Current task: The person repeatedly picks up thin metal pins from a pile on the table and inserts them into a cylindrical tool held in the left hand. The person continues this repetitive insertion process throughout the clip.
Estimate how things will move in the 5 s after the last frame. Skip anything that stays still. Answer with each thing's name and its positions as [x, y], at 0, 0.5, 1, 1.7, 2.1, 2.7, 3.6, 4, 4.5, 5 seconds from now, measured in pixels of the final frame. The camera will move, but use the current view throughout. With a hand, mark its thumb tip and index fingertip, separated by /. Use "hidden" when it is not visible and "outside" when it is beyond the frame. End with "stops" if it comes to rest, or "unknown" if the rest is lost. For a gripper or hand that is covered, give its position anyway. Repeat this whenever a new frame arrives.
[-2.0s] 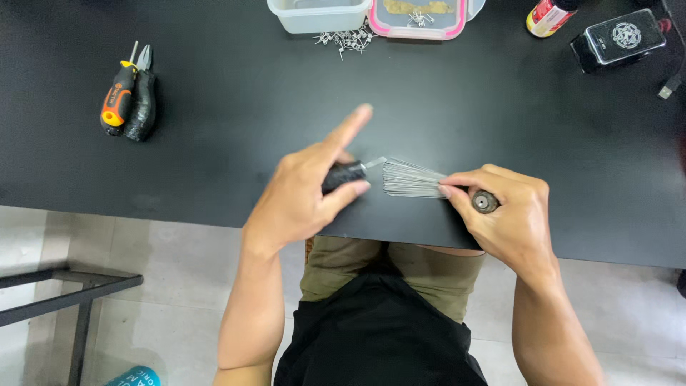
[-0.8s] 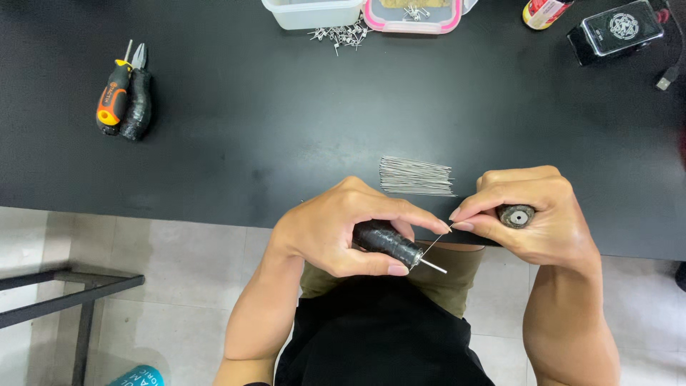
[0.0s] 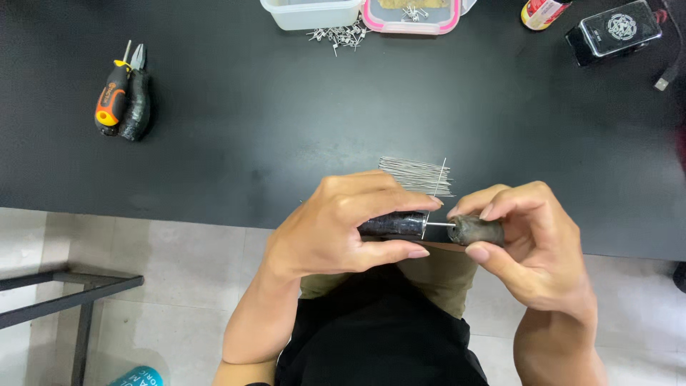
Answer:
black-handled winding tool with metal rod: [393, 225] [398, 226] [410, 236] [414, 229] [410, 222] [412, 223] [391, 219] [381, 207] [328, 156] [349, 189]
gray-brown cylindrical tool with hole: [476, 231] [462, 228] [463, 237] [457, 220] [453, 214] [452, 209] [502, 186] [491, 190] [480, 196] [511, 190]
thin metal pin: [434, 196] [430, 199] [438, 231] [437, 253] [433, 224] [428, 224] [417, 219] [406, 206] hidden hidden
left hand: [426, 254]/[434, 205] [426, 244]/[432, 207] [432, 256]/[435, 219] [421, 242]/[452, 168] [417, 231]/[446, 166] [416, 232]/[419, 207] [414, 237]/[426, 178] [399, 218]/[407, 196] [342, 170]/[334, 88] [376, 203]/[388, 168]
right hand: [471, 245]/[494, 219] [454, 244]/[475, 227] [469, 239]/[470, 226] [453, 244]/[455, 207] [460, 221]/[447, 199] [448, 264]/[440, 184] [469, 183]/[476, 162] [459, 176]/[462, 176] [435, 192]/[442, 177] [457, 175]/[459, 175]

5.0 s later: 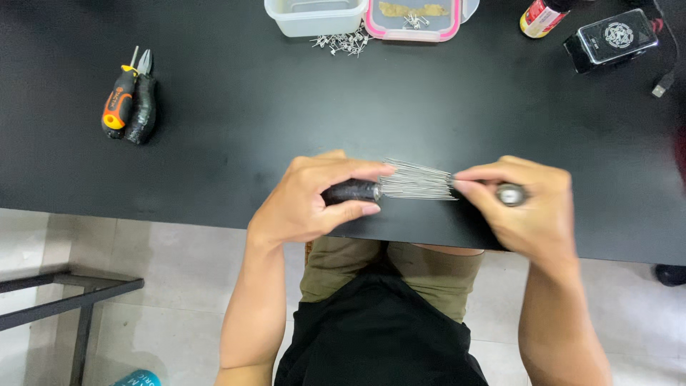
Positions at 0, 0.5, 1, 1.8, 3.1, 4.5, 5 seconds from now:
black-handled winding tool with metal rod: [350, 192] [387, 247] [389, 248] [394, 230] [425, 246] [413, 230] [409, 228]
gray-brown cylindrical tool with hole: [510, 194] [518, 223] [516, 223] [475, 233] [466, 238] [451, 218] [443, 223]
thin metal pin: hidden [434, 251] [431, 254] [435, 202] [446, 277] [423, 227] [423, 223]
left hand: [378, 206]/[389, 172] [404, 271]/[443, 229] [406, 274]/[440, 239] [426, 260]/[434, 214] [430, 255]/[449, 220] [410, 241]/[436, 206] [406, 241]/[434, 172]
right hand: [457, 179]/[459, 179] [457, 229]/[457, 229] [457, 225]/[457, 227] [477, 248]/[489, 227] [498, 219]/[481, 258] [476, 190]/[472, 243] [459, 205]/[487, 234]

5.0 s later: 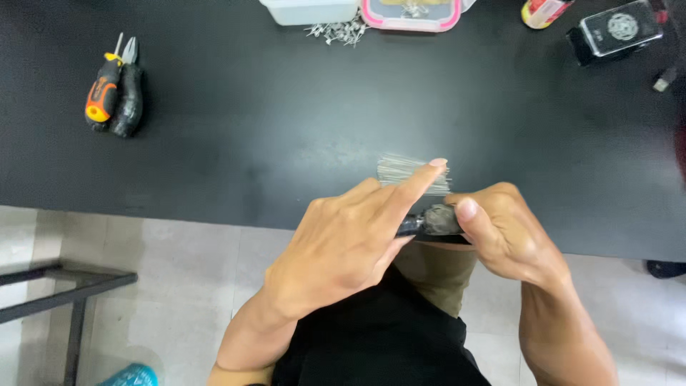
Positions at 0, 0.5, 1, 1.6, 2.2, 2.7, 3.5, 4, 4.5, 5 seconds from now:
black-handled winding tool with metal rod: [408, 225] [387, 220] [364, 196] [351, 179] [352, 202] [382, 249] [384, 251] [385, 253] [387, 232] [393, 228]
gray-brown cylindrical tool with hole: [443, 220] [499, 189] [491, 191] [490, 197] [551, 193] [517, 213] [515, 215] [518, 216] [470, 219] [453, 228]
thin metal pin: [422, 220] [414, 218] [391, 193] hidden hidden hidden hidden hidden hidden hidden
thin metal pin: hidden hidden hidden hidden [462, 187] [431, 251] [432, 252] [435, 249] [430, 213] [428, 200]
left hand: [405, 239]/[435, 167] [409, 237]/[423, 181] [381, 207]/[388, 188] [374, 191]/[384, 128] [378, 221]/[397, 177] [398, 276]/[439, 236] [402, 280]/[439, 247] [405, 282]/[434, 258] [414, 257]/[432, 217] [421, 245]/[430, 211]
right hand: [460, 202]/[488, 231] [464, 176]/[471, 170] [459, 175]/[459, 175] [450, 175]/[448, 176] [488, 180]/[496, 182] [456, 224]/[463, 226] [455, 227]/[463, 229] [458, 227]/[465, 227] [486, 226]/[488, 212] [451, 244]/[460, 238]

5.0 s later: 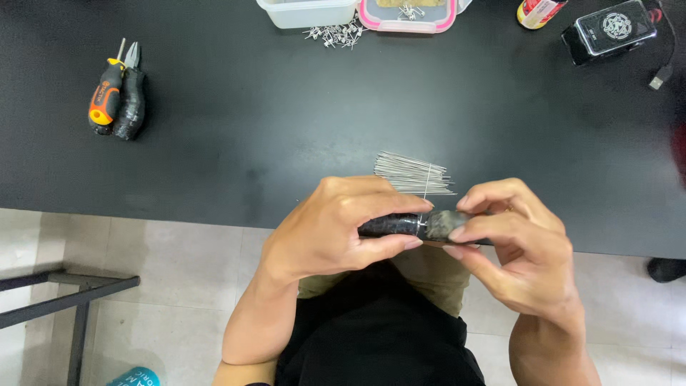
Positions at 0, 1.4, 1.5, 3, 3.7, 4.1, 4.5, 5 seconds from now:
black-handled winding tool with metal rod: [390, 225] [415, 223] [410, 224] [389, 219] [360, 191] [331, 151] [348, 182] [379, 244]
gray-brown cylindrical tool with hole: [450, 225] [453, 214] [450, 212] [503, 184] [488, 193] [479, 199] [492, 195] [523, 220]
thin metal pin: [424, 197] [427, 219] [428, 239] [416, 216] [383, 189] hidden hidden hidden
left hand: [417, 242]/[427, 208] [413, 231]/[437, 200] [414, 232]/[421, 205] [413, 236]/[424, 169] [376, 200]/[380, 183] [345, 164]/[325, 76] [374, 196]/[387, 150] [396, 269]/[438, 227]
right hand: [448, 241]/[457, 235] [487, 185]/[477, 242] [453, 237]/[446, 180] [473, 178]/[479, 163] [455, 178]/[460, 183] [431, 193]/[439, 176] [450, 176]/[447, 176] [460, 225]/[462, 226]

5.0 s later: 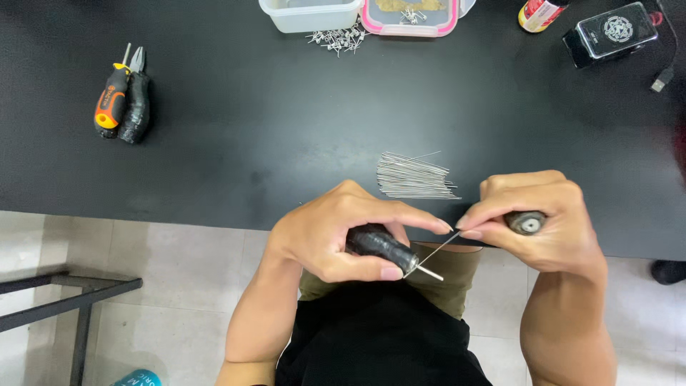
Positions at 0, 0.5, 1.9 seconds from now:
black-handled winding tool with metal rod: [382, 246] [385, 248] [393, 229]
gray-brown cylindrical tool with hole: [525, 222] [518, 219] [468, 232]
thin metal pin: [432, 254] [432, 250] [431, 202]
left hand: [398, 270]/[440, 228] [403, 274]/[439, 239] [421, 244]/[431, 210]
right hand: [462, 227]/[464, 228] [457, 224]/[459, 224] [455, 249]/[477, 239]

